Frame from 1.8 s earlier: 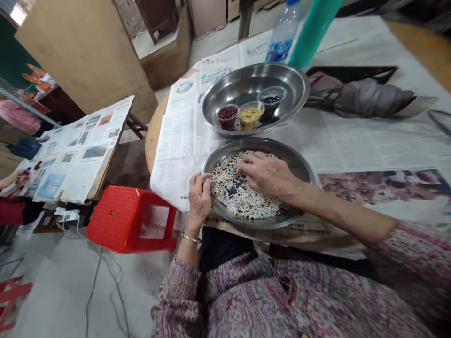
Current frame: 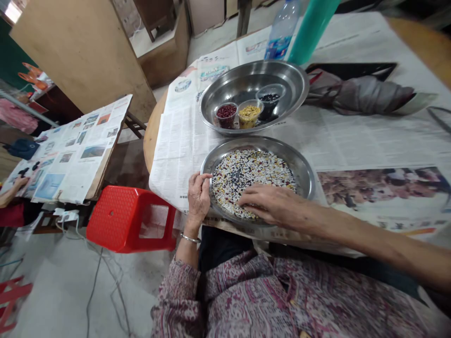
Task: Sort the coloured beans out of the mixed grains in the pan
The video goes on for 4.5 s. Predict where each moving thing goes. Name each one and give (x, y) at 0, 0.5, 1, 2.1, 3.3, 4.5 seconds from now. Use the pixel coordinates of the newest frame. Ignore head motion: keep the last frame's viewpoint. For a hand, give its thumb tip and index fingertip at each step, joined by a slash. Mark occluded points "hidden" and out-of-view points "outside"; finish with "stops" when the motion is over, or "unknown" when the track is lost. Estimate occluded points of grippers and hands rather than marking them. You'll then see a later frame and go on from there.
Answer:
right hand: (247, 205)/(243, 210) (252, 178)/(249, 174) (225, 195)/(218, 198) (246, 208)/(243, 214) (252, 210)/(246, 216) (244, 188)/(236, 191)

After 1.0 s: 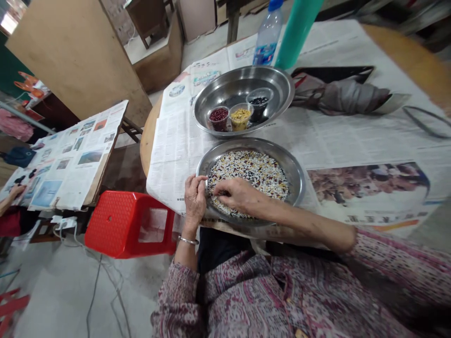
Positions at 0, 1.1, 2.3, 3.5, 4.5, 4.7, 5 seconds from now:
right hand: (221, 197)/(214, 199) (242, 208)/(239, 214) (247, 210)/(242, 216) (239, 188)/(232, 192) (243, 179)/(239, 183) unknown

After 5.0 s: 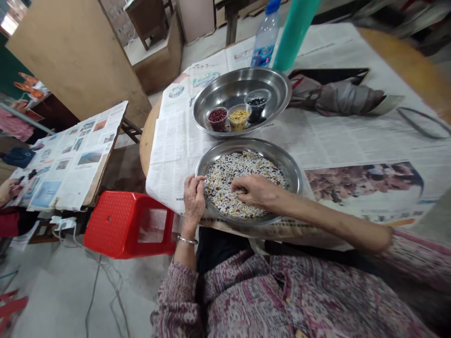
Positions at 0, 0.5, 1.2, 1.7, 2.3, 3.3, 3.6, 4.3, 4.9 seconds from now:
left hand: (200, 182)/(206, 180) (200, 182)/(207, 180) (211, 196)/(208, 189) (230, 196)/(232, 177) (232, 207)/(245, 196) (234, 184)/(235, 173) (237, 186)/(240, 182) (244, 207)/(250, 205) (248, 192)/(250, 173)
right hand: (240, 194)/(233, 195) (225, 177)/(223, 174) (264, 178)/(252, 173) (248, 181)/(236, 176) (254, 202)/(237, 200) (251, 180)/(239, 173) (247, 181)/(236, 177) (262, 185)/(257, 187) (268, 184)/(264, 185)

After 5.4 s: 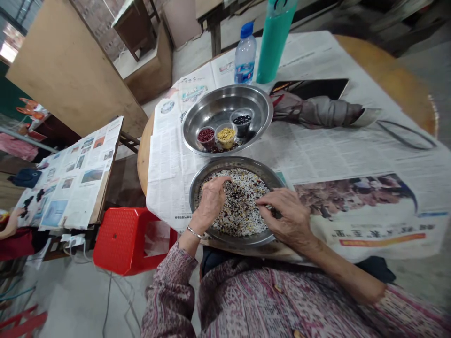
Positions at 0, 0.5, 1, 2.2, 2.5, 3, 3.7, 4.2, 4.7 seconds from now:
left hand: (219, 186)/(233, 179) (230, 187)/(231, 181) (254, 200)/(250, 172) (243, 193)/(251, 185) (252, 201)/(240, 180) (250, 221)/(254, 224) (245, 207)/(243, 195) (235, 206)/(243, 207) (239, 211)/(244, 199)

